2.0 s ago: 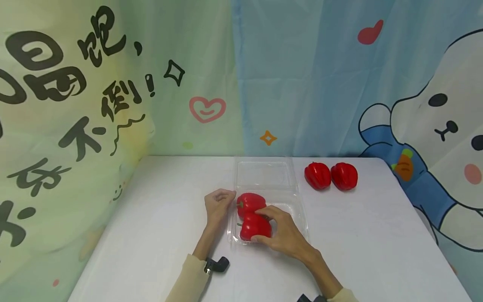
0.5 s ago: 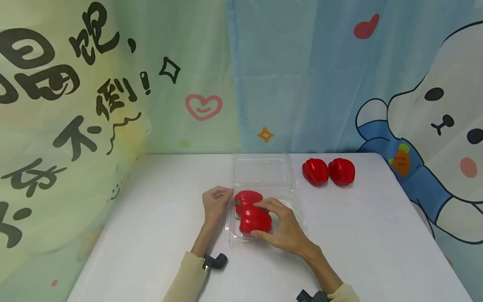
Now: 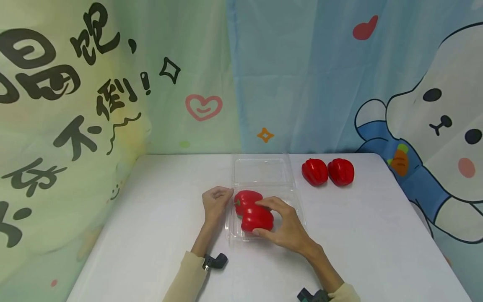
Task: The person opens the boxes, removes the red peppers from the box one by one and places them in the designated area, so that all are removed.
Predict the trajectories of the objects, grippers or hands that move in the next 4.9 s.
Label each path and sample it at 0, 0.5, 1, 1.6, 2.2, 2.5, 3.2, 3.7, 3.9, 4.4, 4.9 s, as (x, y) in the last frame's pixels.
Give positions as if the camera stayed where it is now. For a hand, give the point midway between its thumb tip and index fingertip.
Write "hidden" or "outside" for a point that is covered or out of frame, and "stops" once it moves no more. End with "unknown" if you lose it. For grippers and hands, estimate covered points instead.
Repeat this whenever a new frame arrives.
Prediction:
red bell pepper: (257, 220) (258, 221) (258, 221) (259, 220) (262, 219) (263, 219) (266, 215) (269, 213) (269, 213) (272, 212) (274, 211)
right hand: (260, 215) (260, 216) (260, 217) (261, 216) (264, 214) (265, 214) (268, 211) (271, 210) (272, 209) (274, 209) (278, 207)

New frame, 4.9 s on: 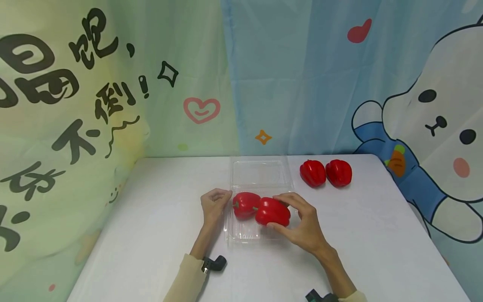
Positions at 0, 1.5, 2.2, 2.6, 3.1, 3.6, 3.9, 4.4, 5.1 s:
red bell pepper: (272, 212) (286, 205) (293, 202) (296, 201) (298, 200) (300, 200) stops
right hand: (276, 209) (290, 202) (298, 198) (301, 197) (303, 196) (305, 196) (306, 196) stops

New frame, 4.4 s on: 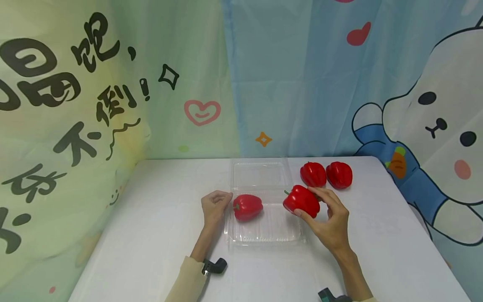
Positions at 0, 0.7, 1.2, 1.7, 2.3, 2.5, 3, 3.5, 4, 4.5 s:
red bell pepper: (302, 202) (304, 202) (308, 200) (311, 200) (313, 201) (314, 201) (315, 201) (318, 201) stops
right hand: (307, 198) (310, 198) (314, 196) (317, 195) (319, 195) (319, 195) (321, 195) (323, 195) (325, 195) (327, 195)

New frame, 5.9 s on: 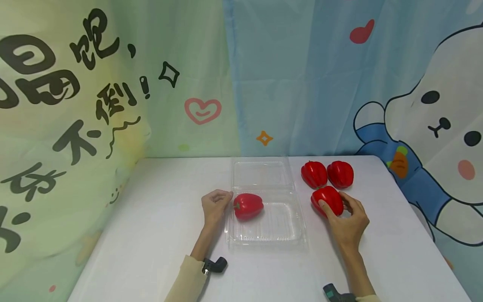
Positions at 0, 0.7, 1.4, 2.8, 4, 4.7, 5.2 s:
right hand: (335, 195) (335, 196) (335, 197) (334, 197) (319, 191) (291, 199) (282, 201)

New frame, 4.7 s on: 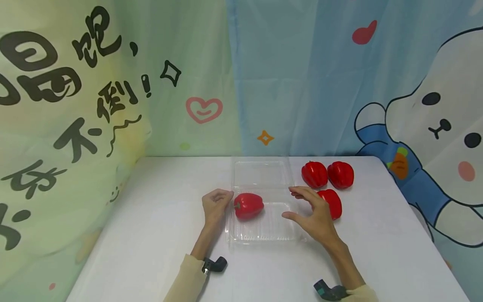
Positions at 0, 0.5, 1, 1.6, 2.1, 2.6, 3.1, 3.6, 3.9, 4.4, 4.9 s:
right hand: (291, 199) (283, 201) (277, 202) (269, 201) (261, 200) (257, 200) (257, 200) stops

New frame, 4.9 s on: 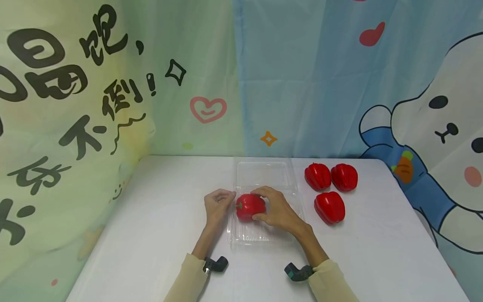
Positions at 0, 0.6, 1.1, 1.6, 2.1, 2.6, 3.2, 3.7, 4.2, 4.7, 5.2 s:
red bell pepper: (251, 207) (253, 208) (256, 206) (257, 206) (259, 206) (260, 205) (263, 204) (263, 204) (265, 204) stops
right hand: (257, 204) (258, 205) (261, 204) (262, 203) (264, 202) (265, 202) (268, 201) (268, 201) (270, 201) stops

